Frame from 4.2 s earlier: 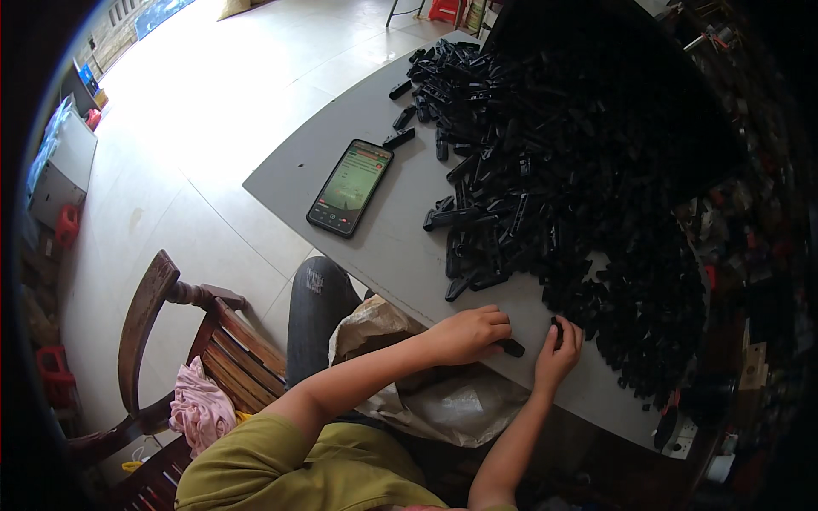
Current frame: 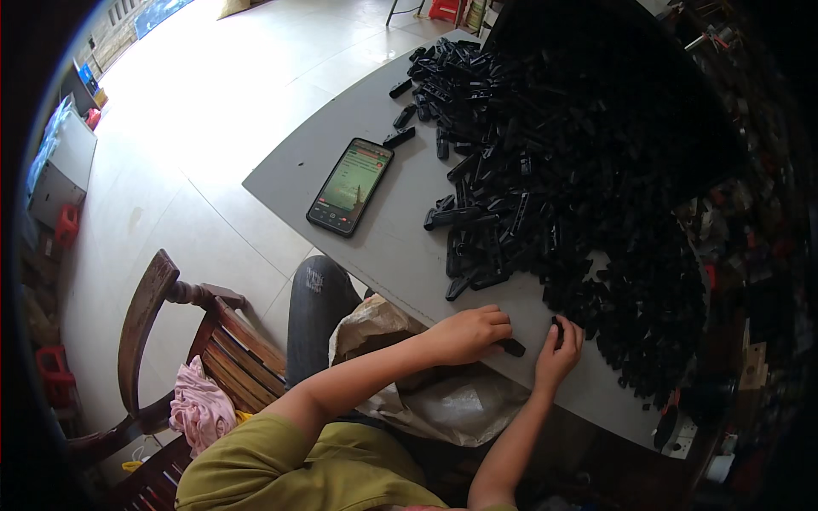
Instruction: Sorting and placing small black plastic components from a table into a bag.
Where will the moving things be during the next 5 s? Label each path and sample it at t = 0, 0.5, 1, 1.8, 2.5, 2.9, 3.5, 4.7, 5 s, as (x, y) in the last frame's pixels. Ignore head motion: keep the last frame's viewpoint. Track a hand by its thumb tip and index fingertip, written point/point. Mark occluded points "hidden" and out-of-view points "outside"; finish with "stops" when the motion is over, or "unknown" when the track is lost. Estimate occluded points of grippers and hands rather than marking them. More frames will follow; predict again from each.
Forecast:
long black plastic shell: (509, 346) (509, 346) (509, 346) (490, 363) (459, 303) (468, 331) (473, 345) (490, 325) (490, 332)
small black plastic clip: (557, 330) (557, 330) (557, 329) (556, 329) (559, 341) (491, 345) (493, 361) (518, 351) (518, 357)
left hand: (497, 352)/(504, 339) (497, 352)/(505, 338) (498, 352)/(504, 337) (475, 368)/(484, 355) (435, 317)/(442, 304) (451, 339)/(464, 323) (453, 346)/(465, 336) (477, 333)/(494, 320) (475, 335)/(489, 324)
right hand: (557, 326)/(560, 317) (556, 326)/(560, 317) (556, 326)/(560, 316) (554, 324)/(559, 315) (552, 336)/(561, 318) (471, 348)/(485, 332) (475, 365)/(489, 346) (508, 345)/(522, 330) (508, 356)/(519, 344)

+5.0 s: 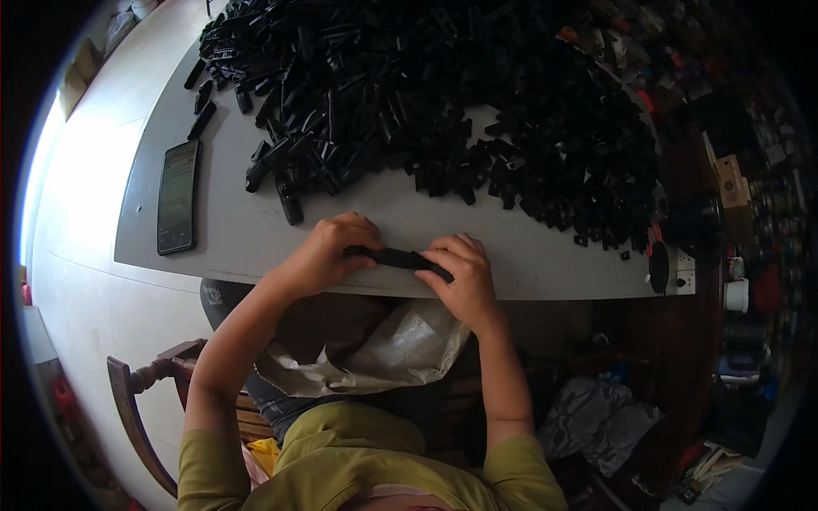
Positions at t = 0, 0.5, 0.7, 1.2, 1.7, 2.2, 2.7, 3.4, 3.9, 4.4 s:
long black plastic shell: (383, 255) (394, 272) (394, 272) (394, 272) (394, 272) hidden hidden hidden hidden hidden
long black plastic shell: hidden hidden hidden (383, 222) (393, 236) (395, 287) (395, 287) hidden hidden hidden
small black plastic clip: hidden hidden (473, 200) (461, 209) (436, 253) hidden hidden hidden hidden hidden
long black plastic shell: hidden hidden hidden hidden hidden (344, 204) (375, 254) (389, 276) stops
small black plastic clip: hidden hidden hidden hidden (419, 220) (418, 220) (416, 249) hidden hidden hidden
long black plastic shell: (289, 202) (289, 202) (289, 202) (289, 202) (289, 202) (289, 202) (289, 202) (327, 223) (353, 238) (371, 253)
small black plastic clip: hidden hidden hidden hidden hidden hidden hidden (430, 181) (400, 220) (414, 261)
left hand: (370, 267)/(378, 248) (382, 211)/(390, 190) (383, 174)/(393, 161) (388, 233)/(391, 208) (381, 245)/(388, 228) (372, 270)/(372, 250) (368, 262)/(373, 242) (296, 230)/(310, 211) (342, 250)/(344, 227) (365, 260)/(367, 242)
right hand: (421, 271)/(426, 252) (457, 209)/(469, 196) (466, 200)/(478, 185) (465, 214)/(461, 197) (422, 254)/(430, 232) (416, 233)/(419, 211) (408, 252)/(409, 227) (416, 188)/(439, 195) (391, 230)/(400, 215) (401, 268)/(401, 246)

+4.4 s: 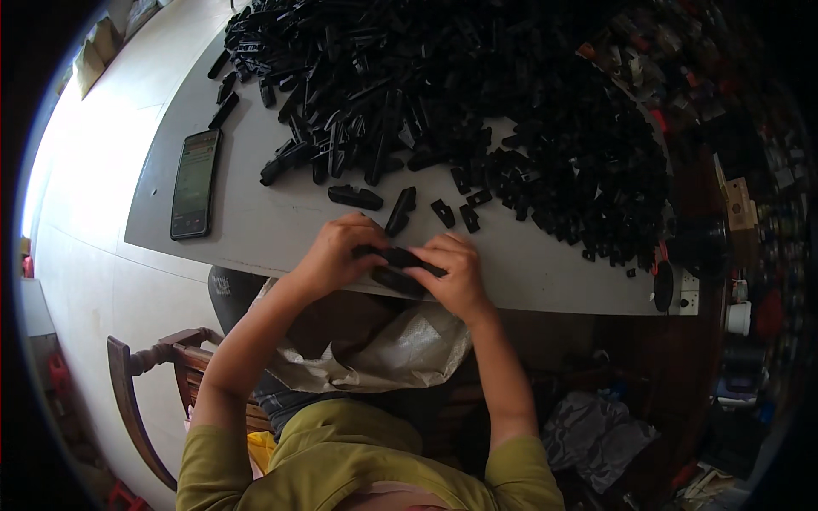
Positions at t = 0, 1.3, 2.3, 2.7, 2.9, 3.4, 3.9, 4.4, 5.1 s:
long black plastic shell: (382, 254) (400, 292) hidden hidden hidden hidden hidden hidden hidden
long black plastic shell: (400, 211) (400, 211) (394, 251) (393, 265) (400, 277) (400, 277) (400, 277) hidden hidden
small black plastic clip: (442, 212) (447, 217) (434, 260) hidden hidden hidden hidden hidden hidden
long black plastic shell: (355, 197) (355, 197) (355, 197) (355, 197) (337, 197) (394, 232) (393, 244) (409, 288) hidden
small black plastic clip: (469, 218) (469, 218) (469, 218) (469, 218) (471, 214) (442, 239) (432, 253) hidden hidden
long black plastic shell: hidden hidden hidden hidden hidden (293, 211) (293, 211) (292, 231) (388, 252)
small black plastic clip: hidden hidden (478, 198) (478, 198) (478, 198) (478, 198) (478, 198) (468, 206) (433, 253)
left hand: (375, 260)/(378, 243) (396, 273)/(402, 252) (381, 259)/(390, 239) (376, 268)/(386, 247) (337, 218)/(336, 200) (382, 234)/(399, 217) (391, 253)/(392, 237) (304, 236)/(297, 223) (377, 260)/(389, 237)
right hand: (410, 270)/(412, 249) (439, 238)/(444, 214) (421, 263)/(423, 239) (415, 260)/(423, 241) (459, 223)/(477, 218) (434, 243)/(445, 230) (418, 258)/(421, 235) (471, 215)/(470, 203) (425, 256)/(422, 228)

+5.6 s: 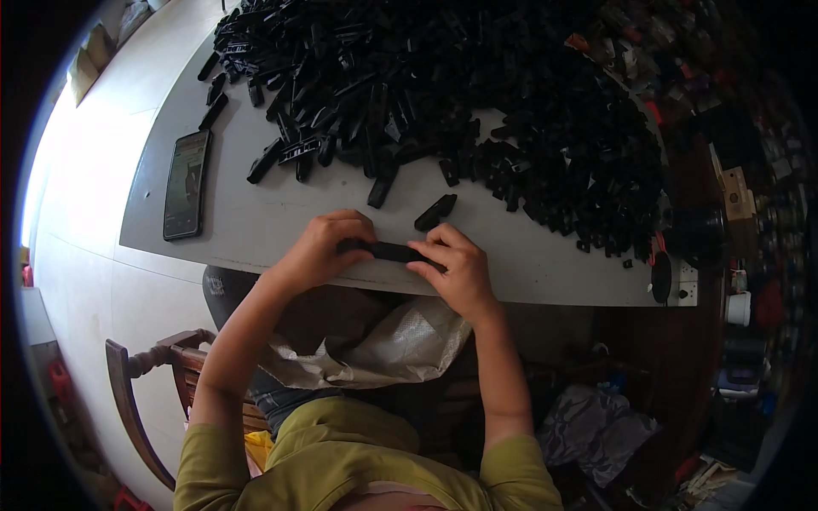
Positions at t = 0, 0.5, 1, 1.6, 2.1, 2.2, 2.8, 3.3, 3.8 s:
long black plastic shell: (377, 249) (389, 297) hidden hidden hidden hidden hidden hidden hidden
long black plastic shell: (435, 212) (435, 212) (413, 223) (383, 241) (391, 237) (387, 240) stops
small black plastic clip: hidden (515, 202) (474, 223) (419, 251) (425, 236) (421, 249) (398, 273) (415, 264) (434, 245)
left hand: (366, 259)/(370, 242) (392, 261)/(401, 240) (413, 233)/(417, 202) (376, 250)/(378, 231) stops
right hand: (412, 265)/(415, 238) (498, 211)/(503, 196) (478, 221)/(476, 207) (406, 258)/(411, 234) (420, 247)/(422, 231) (412, 250)/(413, 235) (401, 272)/(407, 262) (411, 266)/(422, 248) (426, 251)/(427, 224)

